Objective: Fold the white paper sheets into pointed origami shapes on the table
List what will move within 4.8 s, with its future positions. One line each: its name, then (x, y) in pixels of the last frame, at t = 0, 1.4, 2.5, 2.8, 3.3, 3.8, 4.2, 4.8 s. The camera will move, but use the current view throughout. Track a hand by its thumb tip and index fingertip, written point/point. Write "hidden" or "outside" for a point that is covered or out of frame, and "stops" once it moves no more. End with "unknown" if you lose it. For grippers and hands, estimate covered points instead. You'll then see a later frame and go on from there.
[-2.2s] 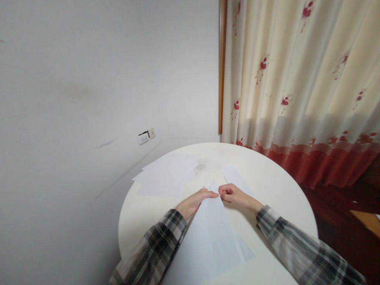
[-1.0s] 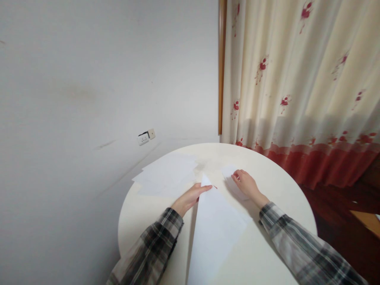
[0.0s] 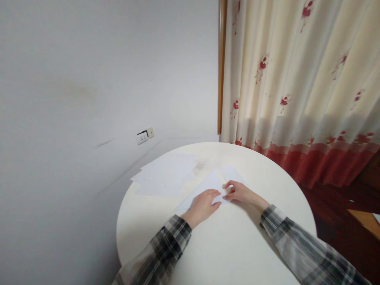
large creased white paper sheet: (205, 188) (209, 187) (210, 201) (211, 199) (211, 197) stops
left hand: (219, 203)/(222, 194) (216, 196)/(221, 195) (212, 181)/(212, 180) (212, 182)/(213, 182) (209, 184)/(212, 185) (202, 179)/(205, 178) (211, 185)/(211, 186) (208, 181)/(209, 183)
right hand: (225, 197)/(225, 190) (224, 196)/(223, 192) (215, 180)/(216, 176) (216, 182)/(216, 180) (216, 184)/(217, 184) (218, 182)/(220, 183) (215, 184)/(217, 183) (218, 182)/(219, 181)

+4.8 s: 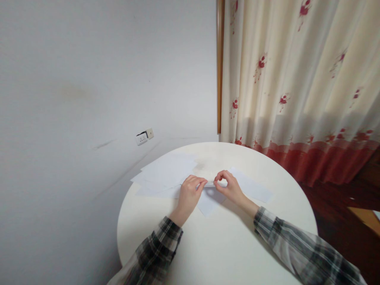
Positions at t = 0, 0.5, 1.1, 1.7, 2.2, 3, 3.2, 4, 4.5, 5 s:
large creased white paper sheet: (208, 196) (209, 197) (208, 199) (210, 197) (208, 198) (208, 197) (209, 195) (211, 203) (212, 208) (212, 209)
left hand: (206, 182)/(207, 184) (203, 180)/(205, 182) (207, 188)/(211, 189) (204, 186)/(206, 187) (206, 187)/(206, 183) (204, 185)/(205, 187) (205, 185)/(206, 187) (210, 188)/(213, 188) (213, 185)/(210, 192) (213, 184)/(212, 191)
right hand: (216, 183)/(217, 182) (219, 182)/(219, 181) (214, 188)/(212, 187) (215, 186)/(215, 186) (214, 185)/(215, 185) (218, 183)/(217, 184) (218, 185)/(216, 182) (214, 185)/(214, 188) stops

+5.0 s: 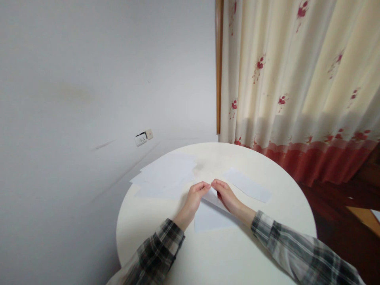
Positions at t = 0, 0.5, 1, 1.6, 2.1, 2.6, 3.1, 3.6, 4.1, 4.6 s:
left hand: (212, 186)/(211, 193) (215, 192)/(214, 195) (216, 195)/(213, 201) (218, 199)/(215, 202) (217, 196)/(215, 200) (218, 199)/(214, 201) (217, 196)/(214, 197) (218, 202)/(216, 200) (218, 199)/(216, 199) (217, 197)/(216, 197)
right hand: (211, 184)/(215, 191) (212, 186)/(217, 192) (211, 187)/(217, 194) (211, 187)/(216, 194) (211, 189)/(216, 195) (211, 190)/(217, 197) (212, 192)/(218, 195) stops

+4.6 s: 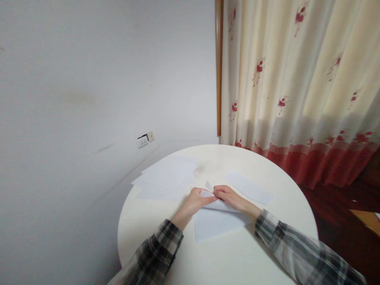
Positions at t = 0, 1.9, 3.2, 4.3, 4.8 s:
small white paper strip: (249, 188) hidden (243, 181) (241, 180) (240, 179)
left hand: (219, 198)/(217, 199) (209, 210)/(208, 198) (207, 210)/(196, 204) stops

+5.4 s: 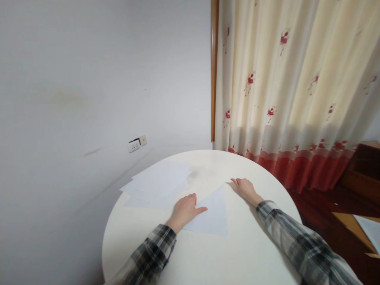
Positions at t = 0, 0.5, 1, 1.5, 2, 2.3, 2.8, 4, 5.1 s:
large creased white paper sheet: (211, 213) (211, 213) (211, 213) (211, 213) (211, 213) (211, 213) (211, 213) (211, 213) (218, 202)
small white paper strip: (230, 182) (235, 181) hidden hidden hidden hidden (198, 149) (220, 155) (220, 155)
left hand: (206, 208)/(195, 205) (205, 208)/(194, 205) (205, 208)/(195, 205) (205, 208)/(195, 205) (204, 208)/(194, 205) (199, 203)/(193, 196) (196, 194)/(191, 189) (214, 211)/(215, 196) (215, 217)/(215, 203)
right hand: (232, 180)/(236, 186) (234, 179)/(235, 181) (235, 180)/(234, 180) (233, 181)/(237, 187) (234, 176)/(236, 183) (218, 168)/(218, 168) (201, 151)/(203, 150) (218, 178)/(220, 172) (228, 168)/(226, 167)

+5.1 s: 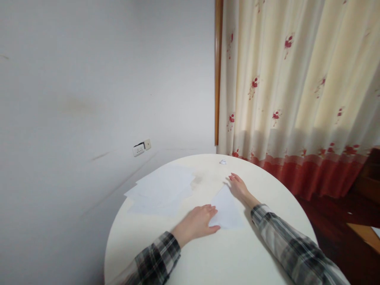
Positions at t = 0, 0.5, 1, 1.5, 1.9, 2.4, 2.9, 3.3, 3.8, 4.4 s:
large creased white paper sheet: (222, 210) (213, 203) (211, 196) (210, 192) (212, 203) (228, 243) (227, 215) (224, 214) (226, 222) (219, 230)
left hand: (219, 229)/(219, 213) (202, 196)/(204, 200) (199, 190)/(201, 193) (195, 192)/(197, 192) (191, 201)/(192, 199) (223, 221)/(225, 223) (214, 202)/(214, 199) (215, 197)/(216, 200) (217, 203)/(216, 200) (214, 192)/(213, 192)
right hand: (232, 175)/(230, 174) (234, 179)/(233, 178) (227, 192)/(226, 194) (231, 191)/(228, 188) (233, 191)/(233, 191) (226, 201)/(224, 202) (229, 186)/(222, 193) (221, 199)/(222, 190) (222, 190)/(223, 194) (224, 187)/(226, 194)

